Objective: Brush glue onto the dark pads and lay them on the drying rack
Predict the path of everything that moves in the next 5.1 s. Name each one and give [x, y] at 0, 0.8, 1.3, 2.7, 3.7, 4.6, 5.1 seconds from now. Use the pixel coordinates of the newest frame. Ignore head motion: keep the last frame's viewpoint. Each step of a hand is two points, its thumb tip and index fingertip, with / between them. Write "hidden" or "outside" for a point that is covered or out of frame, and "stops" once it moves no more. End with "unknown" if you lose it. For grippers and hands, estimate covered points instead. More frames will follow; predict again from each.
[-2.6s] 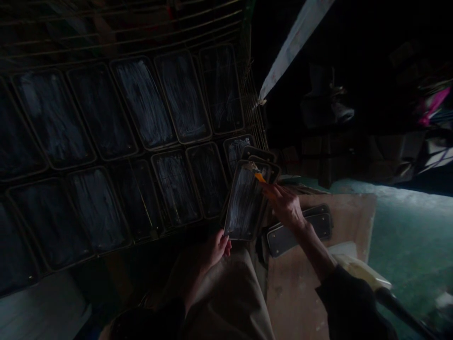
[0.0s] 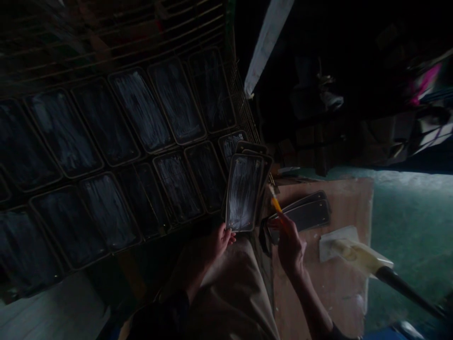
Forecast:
yellow-handled glue brush: [275, 203] [275, 185] [274, 183] [285, 198] [315, 245] [364, 326] outside
dark pad with light edging: [244, 194] [203, 201] [143, 202] [148, 204] stops
dark pad with light edging: hidden [250, 184] [248, 188] [248, 190] [283, 221] [328, 251] [340, 279]
stack of dark pads: [256, 154] [249, 175] [243, 180] [246, 183] [284, 211] [332, 246] [340, 271]
left hand: [234, 229]/[230, 231] [182, 236]/[190, 230] [139, 241]/[140, 238] [237, 185]/[231, 176] [263, 222]/[256, 204] [315, 252]/[310, 242] outside
right hand: [279, 227]/[276, 215] [257, 198]/[258, 188] [256, 196]/[258, 186] [268, 211]/[267, 201] [286, 244]/[294, 241] [346, 334]/[352, 321] outside

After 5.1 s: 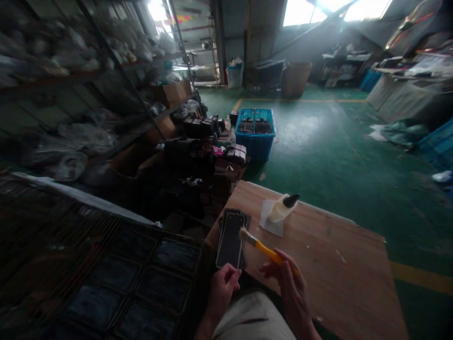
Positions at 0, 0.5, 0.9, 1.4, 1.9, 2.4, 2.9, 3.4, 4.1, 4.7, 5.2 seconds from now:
yellow-handled glue brush: [263, 248] [265, 269] [259, 278] [256, 269] [256, 266] [278, 260] [271, 260] [268, 255] [263, 252] [255, 254] [219, 247]
left hand: [239, 269]/[238, 279] [226, 288]/[230, 278] [226, 299]/[233, 286] [230, 283]/[239, 274] [231, 275]/[237, 272] [193, 269]/[191, 264] [193, 283]/[195, 287] [192, 288]/[198, 289] [202, 280]/[200, 289] [196, 278]/[200, 274] [202, 277]/[201, 271]
right hand: [284, 265]/[275, 253] [280, 277]/[274, 269] [275, 281]/[271, 281] [273, 271]/[264, 265] [269, 265]/[263, 262] [287, 258]/[283, 258] [274, 255]/[278, 270] [270, 254]/[275, 267] [268, 252]/[274, 265] [258, 252]/[264, 262] [224, 256]/[220, 247]

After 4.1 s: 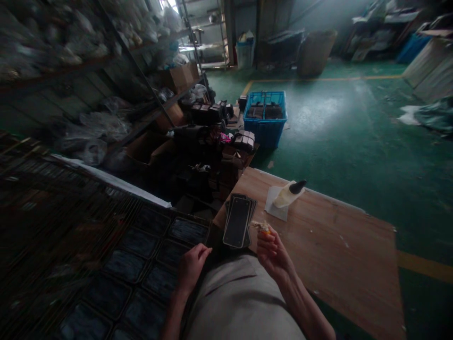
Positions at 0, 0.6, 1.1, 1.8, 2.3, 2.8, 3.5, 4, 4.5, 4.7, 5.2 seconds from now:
yellow-handled glue brush: [265, 228] [258, 230] [225, 221] [200, 234] [219, 232] [278, 204] [280, 202] [282, 203] [286, 207] [285, 207] [248, 205]
left hand: [211, 248]/[209, 255] [206, 245]/[209, 243] [211, 245]/[210, 241] [203, 263]/[209, 257] [208, 251]/[208, 253] [222, 240]/[221, 242] [226, 235]/[223, 239] [227, 235]/[224, 239] [228, 237]/[226, 240] stops
right hand: [269, 227]/[274, 239] [260, 228]/[265, 236] [229, 228]/[226, 221] [198, 239]/[196, 235] [219, 235]/[219, 231] [275, 203]/[277, 203] [277, 202]/[277, 201] [279, 203]/[280, 202] [285, 205]/[289, 208] [286, 205]/[290, 208] [249, 208]/[247, 205]

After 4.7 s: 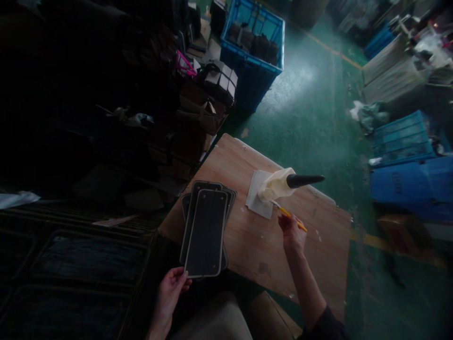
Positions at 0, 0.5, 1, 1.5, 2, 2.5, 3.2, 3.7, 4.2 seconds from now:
yellow-handled glue brush: [286, 213] [232, 217] [220, 241] [218, 223] [204, 262] [208, 204] [198, 280] [213, 272] [209, 211]
right hand: [292, 213]/[291, 215] [235, 224]/[230, 217] [223, 250]/[219, 244] [220, 229]/[216, 225] [208, 267]/[203, 265] [209, 209]/[207, 204] [203, 289]/[198, 287] [220, 272]/[215, 269] [215, 218]/[209, 214]

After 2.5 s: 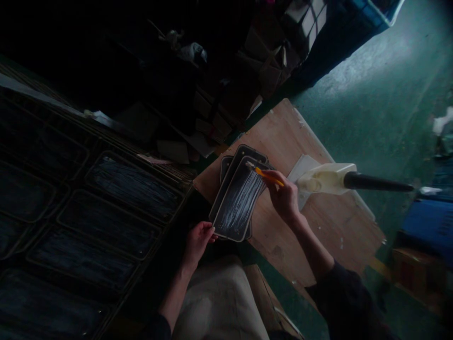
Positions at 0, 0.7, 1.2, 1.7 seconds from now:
yellow-handled glue brush: [263, 174] [233, 243] [249, 242] [258, 181]
right hand: [264, 179]/[260, 174] [238, 253]/[232, 249] [258, 244]/[251, 240] [263, 191]/[257, 184]

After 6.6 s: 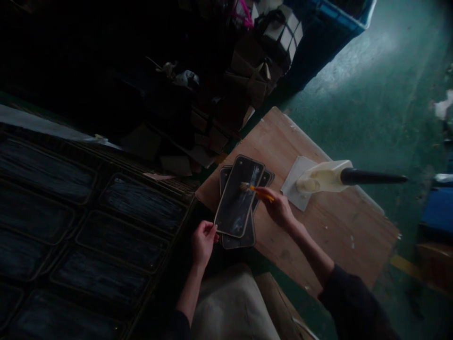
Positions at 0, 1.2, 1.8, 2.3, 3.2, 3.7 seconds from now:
yellow-handled glue brush: [256, 190] [252, 168] [254, 169] [231, 233] [267, 185] [266, 176]
right hand: [261, 197]/[256, 191] [252, 176]/[249, 169] [254, 181]/[250, 175] [237, 242]/[231, 238] [269, 194]/[265, 189] [265, 185]/[262, 178]

